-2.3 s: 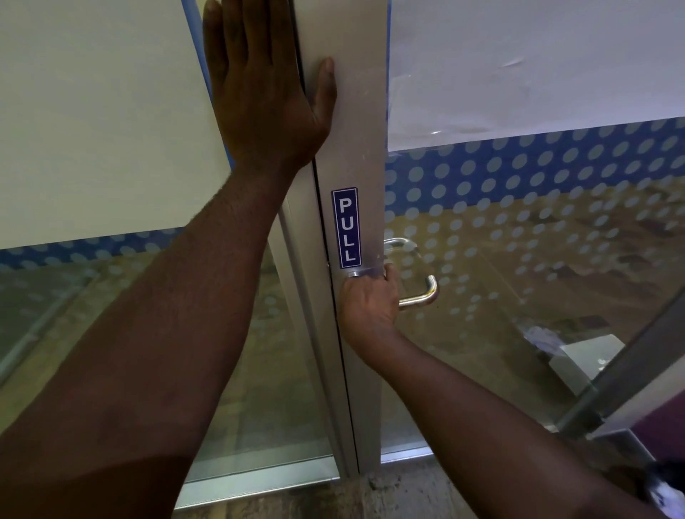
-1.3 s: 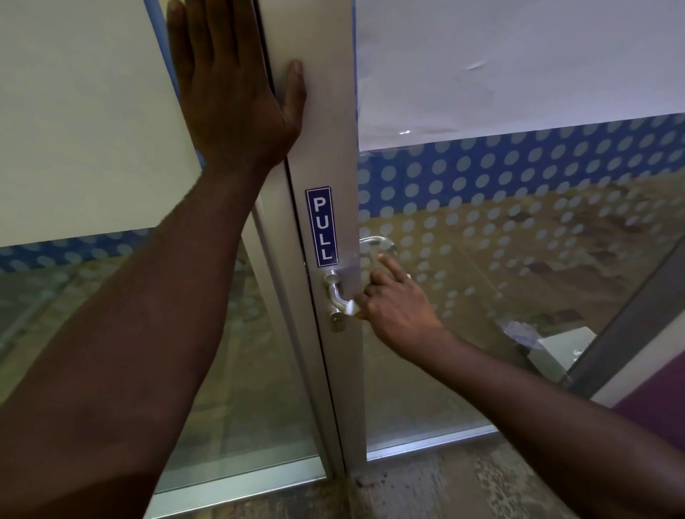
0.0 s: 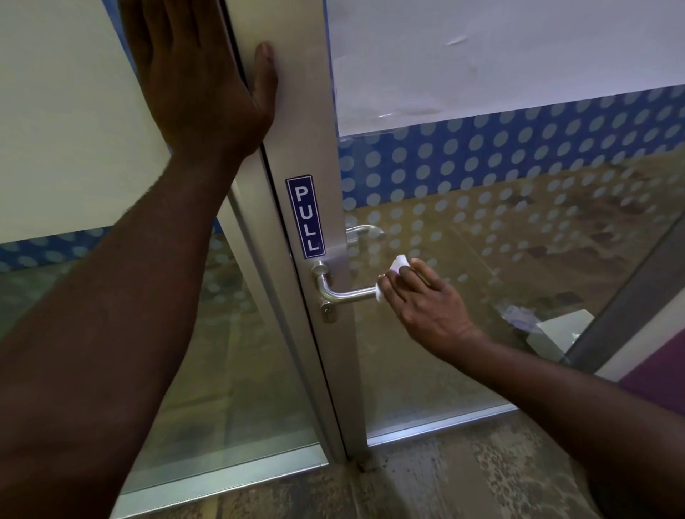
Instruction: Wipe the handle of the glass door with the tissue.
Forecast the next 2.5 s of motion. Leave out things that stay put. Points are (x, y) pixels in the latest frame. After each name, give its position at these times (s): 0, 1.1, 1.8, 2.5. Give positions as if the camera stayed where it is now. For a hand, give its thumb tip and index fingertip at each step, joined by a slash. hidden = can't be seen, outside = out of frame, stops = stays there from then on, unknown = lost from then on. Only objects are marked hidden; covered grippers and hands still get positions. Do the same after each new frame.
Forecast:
white tissue: (395, 271) (387, 271) (393, 275) (380, 285)
right hand: (405, 291)/(395, 272) (388, 271)/(388, 282) (400, 270)/(390, 272) (392, 280)/(380, 279)

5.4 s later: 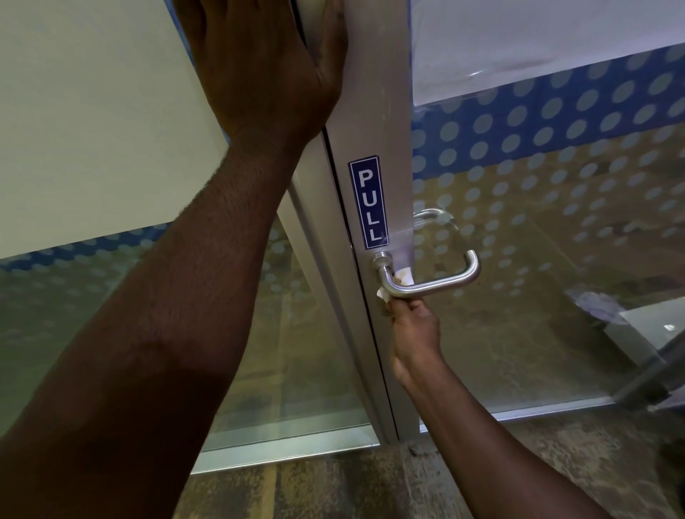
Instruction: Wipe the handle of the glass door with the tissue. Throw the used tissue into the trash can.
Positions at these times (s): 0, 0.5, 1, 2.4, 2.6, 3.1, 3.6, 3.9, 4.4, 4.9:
white tissue: (398, 282) (369, 275) (407, 279) (364, 261) (370, 268) (374, 289) (434, 329) (454, 392) (566, 465) outside
right hand: (382, 296)/(379, 290) (365, 287)/(364, 279) (393, 294)/(395, 281) (377, 272)/(377, 246) (384, 273)/(386, 278) (389, 303)/(386, 305) (445, 333)/(431, 325) (457, 388)/(453, 389) (587, 465)/(587, 457) outside

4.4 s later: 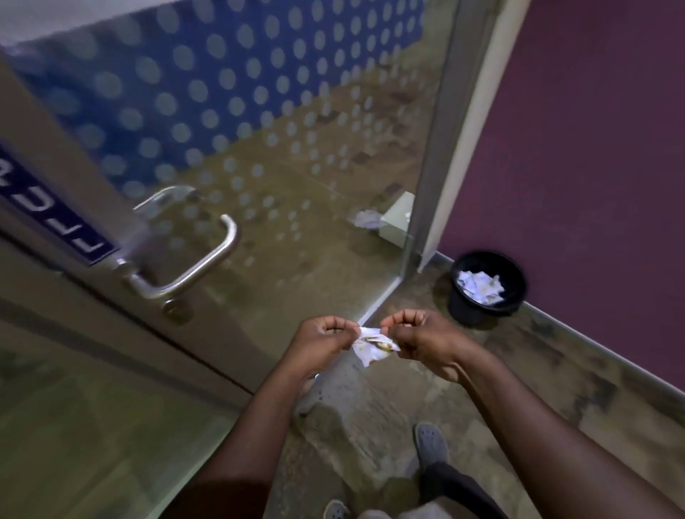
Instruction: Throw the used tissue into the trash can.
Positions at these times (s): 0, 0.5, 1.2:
white tissue: (374, 346) (485, 274) (506, 269)
left hand: (355, 337)/(357, 335) (473, 267)/(476, 266) (478, 286)/(478, 280)
right hand: (384, 336)/(381, 331) (491, 271)/(492, 267) (513, 271)/(512, 269)

